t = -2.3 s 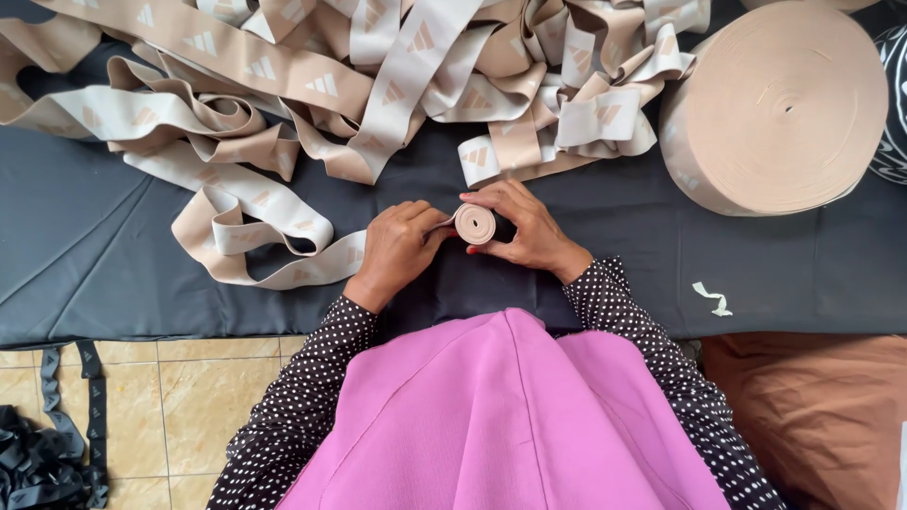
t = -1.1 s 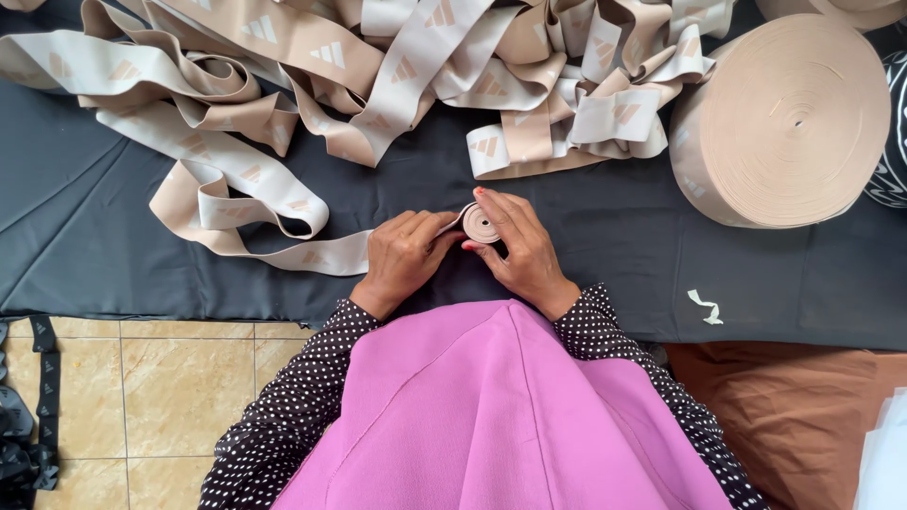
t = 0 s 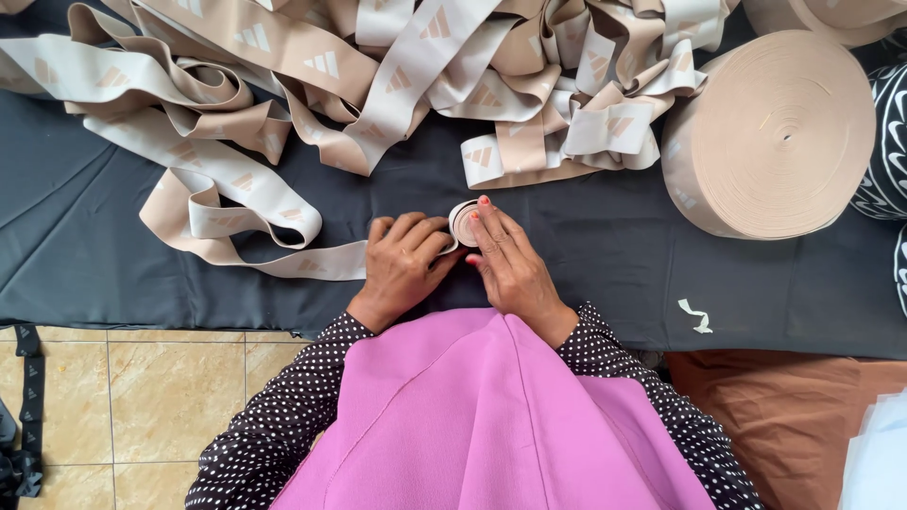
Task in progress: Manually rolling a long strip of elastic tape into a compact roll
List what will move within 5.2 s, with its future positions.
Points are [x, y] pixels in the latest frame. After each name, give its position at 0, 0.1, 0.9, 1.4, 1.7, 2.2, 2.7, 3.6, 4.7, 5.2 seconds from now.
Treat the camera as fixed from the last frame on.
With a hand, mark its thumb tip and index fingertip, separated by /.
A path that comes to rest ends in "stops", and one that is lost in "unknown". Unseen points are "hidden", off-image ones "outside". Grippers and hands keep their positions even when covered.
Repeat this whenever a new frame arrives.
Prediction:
left hand: [461, 246]/[449, 242] [457, 248]/[447, 248] [442, 217]/[434, 218] [437, 160]/[426, 163] [425, 215]/[414, 223] [455, 247]/[451, 244] [458, 241]/[444, 240] [460, 249]/[457, 219] [461, 241]/[462, 211] [455, 249]/[452, 225]
right hand: [463, 254]/[468, 216] [464, 252]/[469, 217] [458, 254]/[472, 219] [458, 251]/[471, 224] [460, 249]/[471, 220] [488, 238]/[472, 218] [467, 245]/[480, 200] [457, 251]/[485, 214] [474, 250]/[486, 188] [455, 252]/[472, 208]

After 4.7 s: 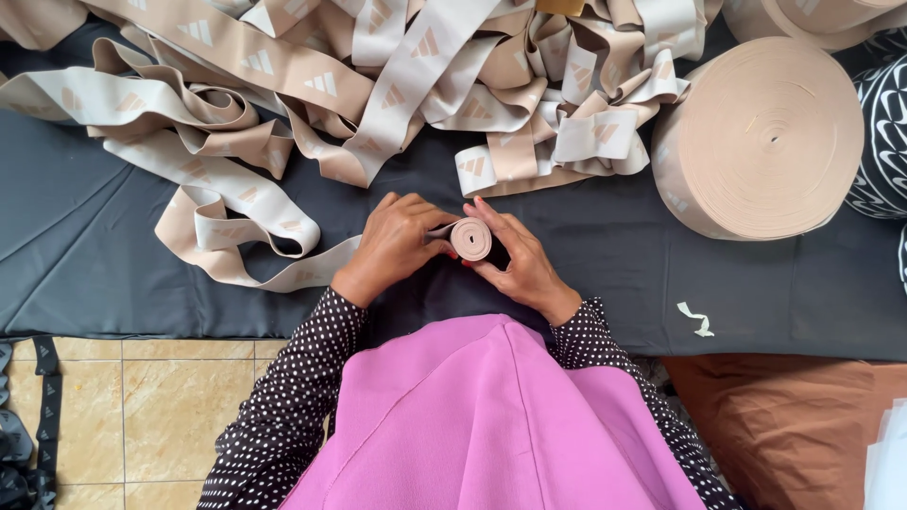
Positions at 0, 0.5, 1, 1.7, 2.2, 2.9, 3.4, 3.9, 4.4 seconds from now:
left hand: [454, 252]/[454, 224] [448, 261]/[444, 237] [463, 260]/[454, 224] [436, 248]/[437, 245] [465, 257]/[456, 235] [432, 230]/[432, 230] [419, 194]/[418, 195] [434, 254]/[448, 252] [453, 256]/[451, 238]
right hand: [467, 261]/[474, 200] [447, 264]/[462, 221] [453, 261]/[472, 202] [468, 254]/[466, 204] [466, 271]/[478, 207] [463, 263]/[464, 230] [458, 263]/[457, 235] [459, 261]/[458, 234] [492, 249]/[492, 209]

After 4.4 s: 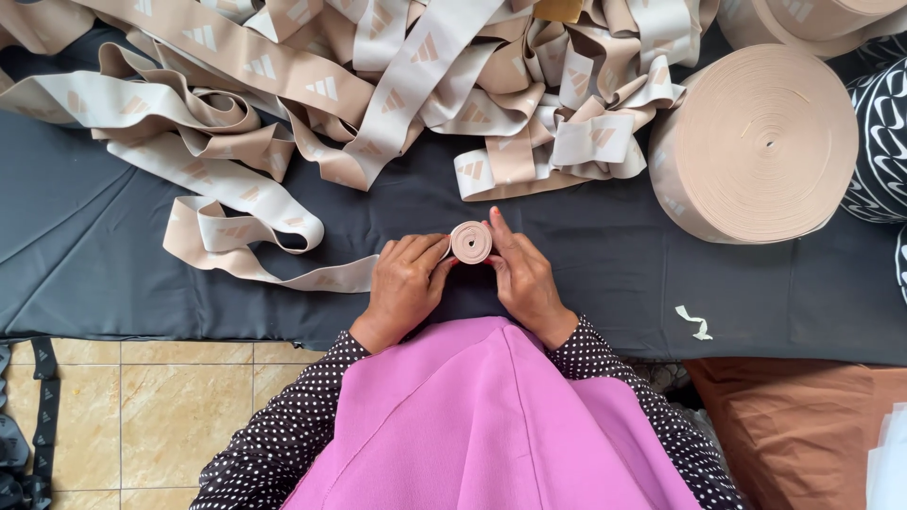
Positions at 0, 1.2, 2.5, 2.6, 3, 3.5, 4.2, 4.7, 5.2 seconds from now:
left hand: [454, 258]/[451, 241] [457, 264]/[458, 226] [461, 257]/[454, 226] [460, 251]/[452, 240] [449, 253]/[441, 256] [444, 256]/[455, 244] [464, 259]/[456, 231] [451, 243]/[451, 231] [436, 233]/[440, 224]
right hand: [492, 252]/[492, 211] [463, 283]/[470, 237] [449, 272]/[477, 202] [448, 276]/[473, 205] [465, 252]/[491, 202] [456, 260]/[482, 221] [476, 262]/[479, 198] [466, 257]/[476, 207] [467, 251]/[472, 232]

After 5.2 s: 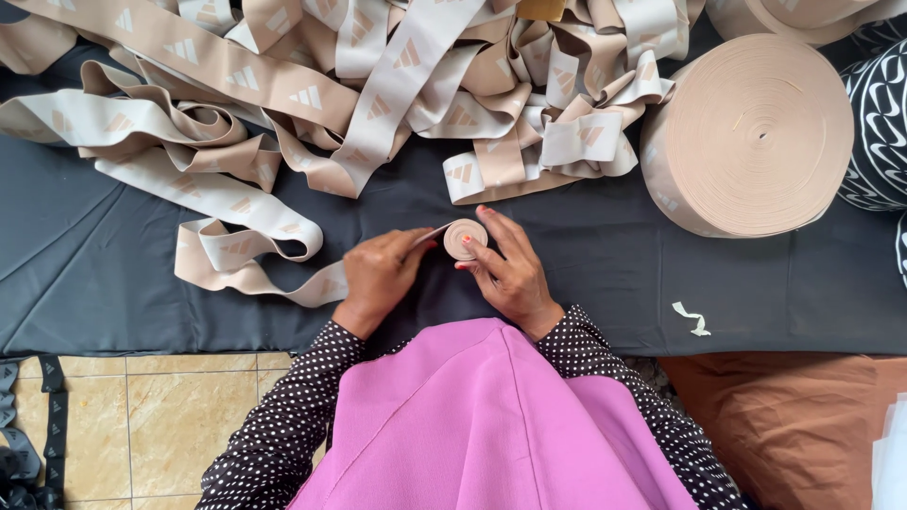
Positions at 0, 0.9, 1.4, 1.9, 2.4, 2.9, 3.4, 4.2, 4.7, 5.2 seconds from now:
left hand: [428, 241]/[431, 231] [427, 252]/[439, 248] [462, 264]/[444, 238] [457, 263]/[455, 222] [450, 266]/[444, 230] [448, 261]/[450, 227] [440, 260]/[442, 242] [455, 262]/[444, 236] [442, 255]/[439, 247] [452, 274]/[440, 239]
right hand: [458, 259]/[462, 240] [458, 255]/[467, 239] [482, 260]/[479, 234] [456, 265]/[492, 202] [439, 278]/[441, 227] [457, 272]/[449, 231] [452, 261]/[459, 234] [446, 290]/[451, 229] [458, 263]/[473, 212] [438, 284]/[469, 211]

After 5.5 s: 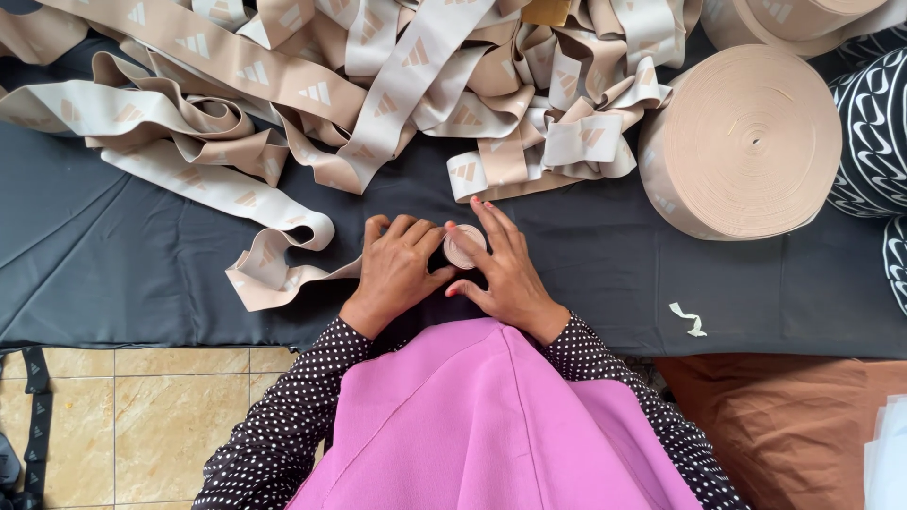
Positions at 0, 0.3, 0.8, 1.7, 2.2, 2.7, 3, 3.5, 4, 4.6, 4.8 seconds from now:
small roll of beige elastic tape: [465, 246] [470, 244] [470, 244] [470, 250] [462, 250] [474, 259] [500, 237] stops
left hand: [450, 268]/[444, 234] [450, 262]/[450, 229] [455, 264]/[445, 244] [444, 271]/[441, 249] [446, 273]/[437, 242] [448, 278]/[451, 243] [420, 300]/[435, 283] [199, 301]/[220, 287] [20, 276]/[11, 259] [466, 258]/[480, 210] [461, 229]/[475, 213]
right hand: [443, 288]/[446, 226] [458, 268]/[463, 220] [446, 267]/[462, 210] [458, 271]/[474, 230] [465, 270]/[461, 217] [464, 284]/[468, 238] [477, 253]/[510, 220] [477, 248]/[518, 221] [483, 245]/[522, 220] [482, 246]/[520, 222] [479, 250]/[516, 225]

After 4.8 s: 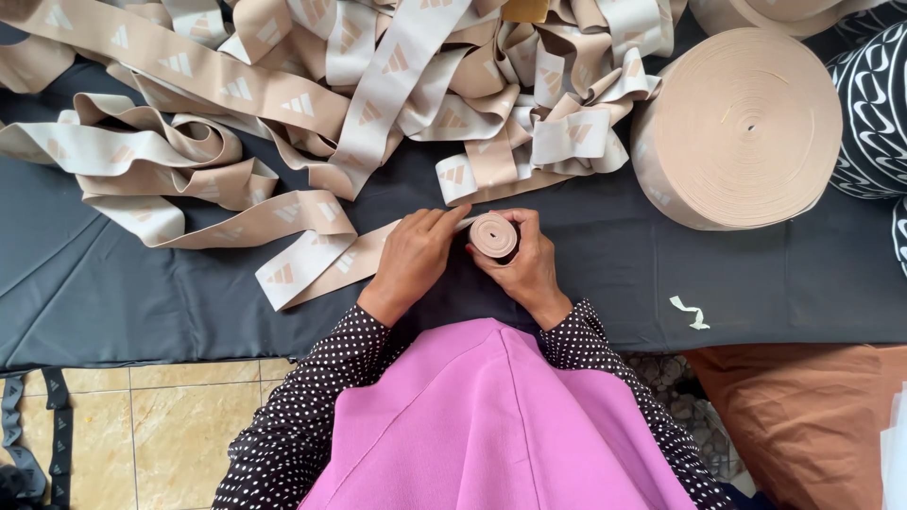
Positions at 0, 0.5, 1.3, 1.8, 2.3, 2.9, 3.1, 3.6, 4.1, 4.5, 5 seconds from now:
small roll of beige elastic tape: [493, 235] [487, 239] [463, 239] [462, 242] [464, 243] [472, 249] [470, 249] [461, 247] [472, 251] stops
left hand: [451, 228]/[464, 212] [457, 252]/[461, 240] [463, 269]/[443, 218] [457, 269]/[453, 220] [456, 266]/[459, 220] [451, 261]/[448, 245] [458, 270]/[447, 236] [442, 261]/[450, 225] [450, 264]/[450, 240] [455, 265]/[455, 234] [467, 278]/[448, 239]
right hand: [469, 249]/[506, 221] [466, 252]/[496, 221] [473, 264]/[488, 218] [472, 264]/[482, 215] [467, 267]/[477, 217] [459, 268]/[475, 217] [454, 277]/[475, 220] [464, 269]/[476, 225] [453, 276]/[480, 216] [451, 287]/[468, 222] [450, 281]/[469, 227]

